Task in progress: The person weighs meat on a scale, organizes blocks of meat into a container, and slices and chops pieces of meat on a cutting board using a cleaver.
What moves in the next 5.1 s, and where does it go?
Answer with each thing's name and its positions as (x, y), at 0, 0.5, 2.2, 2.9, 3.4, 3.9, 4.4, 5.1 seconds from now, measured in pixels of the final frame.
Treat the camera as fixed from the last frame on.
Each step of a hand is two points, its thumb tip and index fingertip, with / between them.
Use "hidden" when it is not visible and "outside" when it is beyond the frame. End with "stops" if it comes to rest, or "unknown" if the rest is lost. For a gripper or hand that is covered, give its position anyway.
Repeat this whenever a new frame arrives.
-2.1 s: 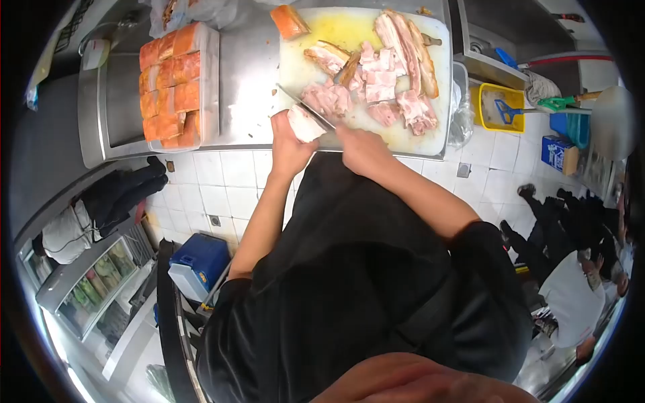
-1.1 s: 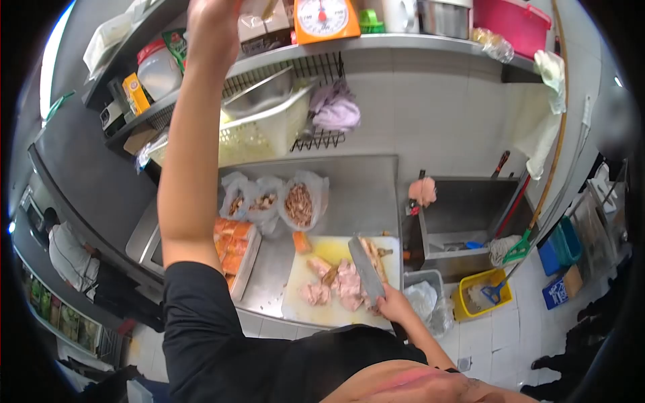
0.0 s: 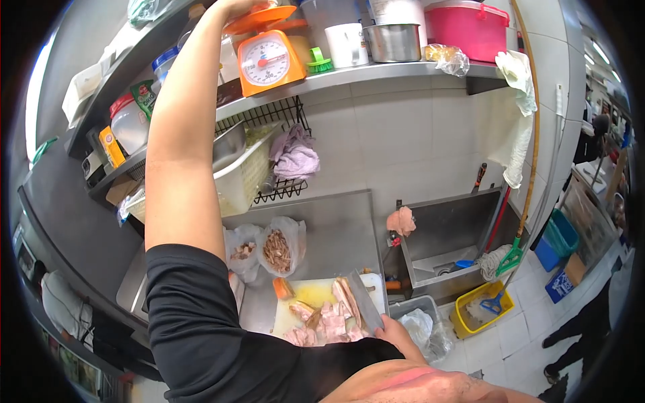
cleaver with black handle: (365, 304) (365, 308) (329, 318) (296, 316) (293, 317) (315, 311) (334, 319) (350, 343)
pork block with orange skin and white fat: (256, 4) hidden hidden (207, 324) stops
left hand: (260, 8)/(251, 13) (260, 1)/(246, 7) (159, 276)/(143, 264) (212, 332)/(200, 325) (216, 329)/(204, 325) (216, 335)/(212, 329) (238, 343)/(233, 336) (291, 286)/(274, 279)
right hand: (376, 329)/(379, 321) (376, 333)/(379, 325) (340, 336)/(338, 330) (303, 333)/(306, 326) (300, 334)/(302, 329) (321, 332)/(325, 325) (345, 339)/(346, 332) (371, 365)/(371, 358)

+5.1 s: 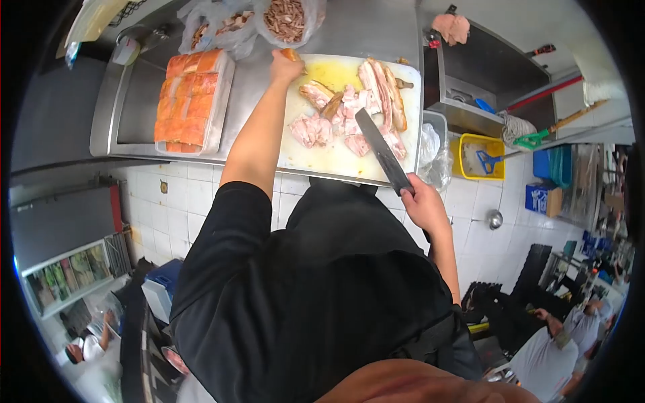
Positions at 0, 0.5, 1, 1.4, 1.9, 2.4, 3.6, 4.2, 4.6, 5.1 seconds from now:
cleaver with black handle: (384, 153) (316, 158) (340, 154) (341, 155) (345, 158) (342, 156) (342, 158) (338, 151) (344, 144) (356, 137)
pork piece with orange skin: (290, 56) (262, 80) (309, 94) (315, 107) (298, 122) (296, 135) (297, 139) (305, 139) (275, 115) outside
small pork piece with browned edge: (316, 95) (316, 95) (316, 95) (326, 98) (299, 107) (301, 119) (302, 108) (309, 125) (294, 108) outside
left hand: (303, 61)/(279, 52) (253, 82)/(251, 64) (301, 103)/(314, 82) (299, 116)/(326, 94) (296, 137)/(295, 102) (290, 146)/(296, 108) (299, 121)/(303, 85) (300, 148)/(302, 110) (273, 114)/(290, 96) unknown
right hand: (405, 192)/(406, 181) (348, 181)/(347, 172) (365, 183)/(364, 171) (367, 187)/(366, 175) (370, 186)/(369, 177) (367, 185)/(367, 175) (365, 188)/(366, 179) (359, 183)/(360, 175) (363, 177)/(364, 171) (374, 172)/(375, 162)

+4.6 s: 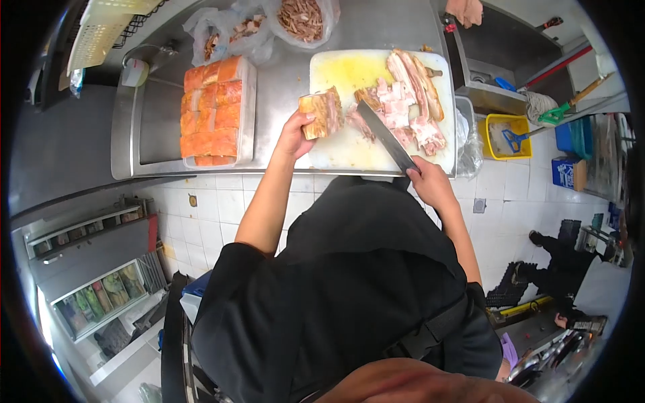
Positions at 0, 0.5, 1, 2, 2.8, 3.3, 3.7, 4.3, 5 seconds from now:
cleaver with black handle: (387, 139) (397, 131) (416, 110) (415, 104) (406, 113) (399, 119) (366, 139) (356, 136) (356, 140)
pork piece with orange skin: (315, 117) outside hidden hidden hidden (324, 87) (326, 135) stops
small pork piece with browned edge: (331, 108) hidden hidden hidden hidden (313, 60) (332, 126) stops
right hand: (410, 172)/(410, 165) (419, 165)/(418, 154) (433, 144)/(432, 137) (434, 139)/(431, 130) unknown

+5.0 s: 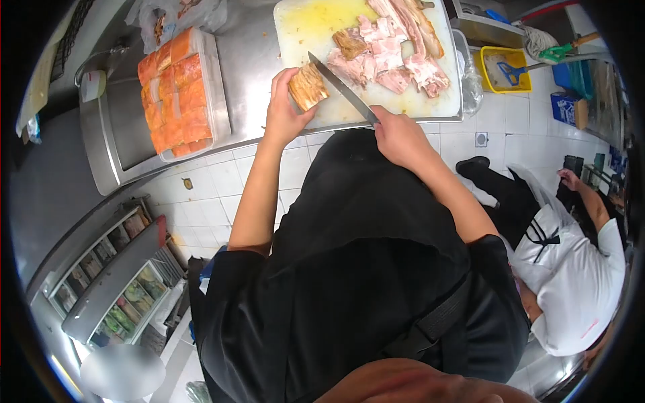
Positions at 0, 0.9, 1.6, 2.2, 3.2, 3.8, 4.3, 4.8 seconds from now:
cleaver with black handle: (345, 91) (341, 79) (322, 77) (310, 63) (338, 79) (424, 29) (484, 65) (474, 66)
pork piece with orange skin: (305, 90) (308, 86) (309, 87) (309, 88) (306, 94) (323, 50) outside outside
small pork piece with browned edge: (315, 83) (319, 78) (316, 79) (318, 80) (317, 86) (323, 21) outside outside
left hand: (317, 106)/(298, 70) (305, 81)/(298, 67) (306, 89)/(307, 72) (305, 90)/(305, 77) (300, 90)/(279, 89) (277, 51)/(310, 12) outside outside
right hand: (381, 125)/(377, 114) (381, 125)/(376, 112) (374, 129)/(371, 117) (353, 106)/(352, 100) (376, 113)/(374, 102) (454, 99)/(453, 83) (493, 125)/(494, 112) (502, 138)/(502, 121)

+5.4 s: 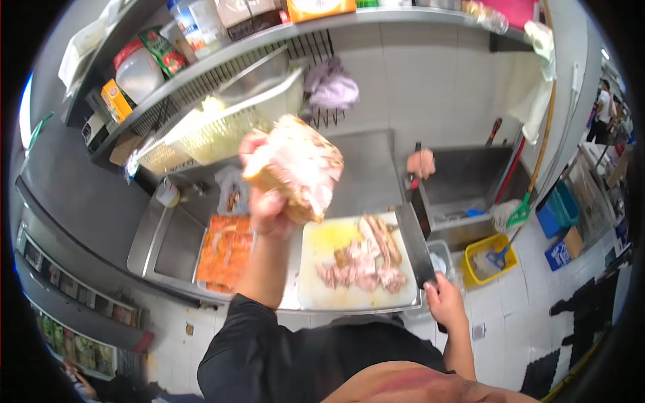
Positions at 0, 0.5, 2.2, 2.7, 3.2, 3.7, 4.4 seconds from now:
cleaver with black handle: (416, 248) hidden (420, 227) (381, 253) (344, 274) (336, 285) (312, 258)
pork piece with orange skin: (289, 178) hidden hidden hidden (311, 287) stops
small pork piece with browned edge: (307, 148) hidden hidden hidden (313, 278) (312, 277) (318, 277)

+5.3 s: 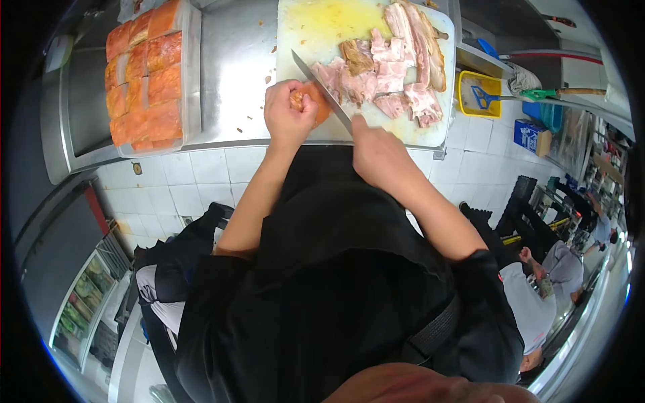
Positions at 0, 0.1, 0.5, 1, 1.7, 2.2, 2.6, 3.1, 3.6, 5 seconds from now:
cleaver with black handle: (324, 93) (330, 102) (311, 75) (396, 76) (333, 98) (323, 95) (320, 89) (333, 79) (389, 110) hidden
pork piece with orange skin: (308, 107) (310, 106) (310, 108) (312, 118) (305, 110) (311, 109) (313, 110) (309, 113) (321, 120) hidden
left hand: (305, 97)/(299, 88) (306, 98)/(300, 87) (304, 99)/(299, 88) (293, 120)/(322, 98) (304, 94)/(282, 85) (305, 99)/(301, 91) (307, 100)/(301, 90) (307, 110)/(306, 90) (320, 133)/(326, 97) unknown
right hand: (363, 144)/(361, 129) (363, 148)/(361, 133) (347, 126)/(345, 113) (408, 125)/(415, 116) (368, 150)/(366, 134) (365, 154)/(364, 142) (356, 144)/(355, 131) (360, 121)/(362, 108) (407, 154)/(410, 143) unknown

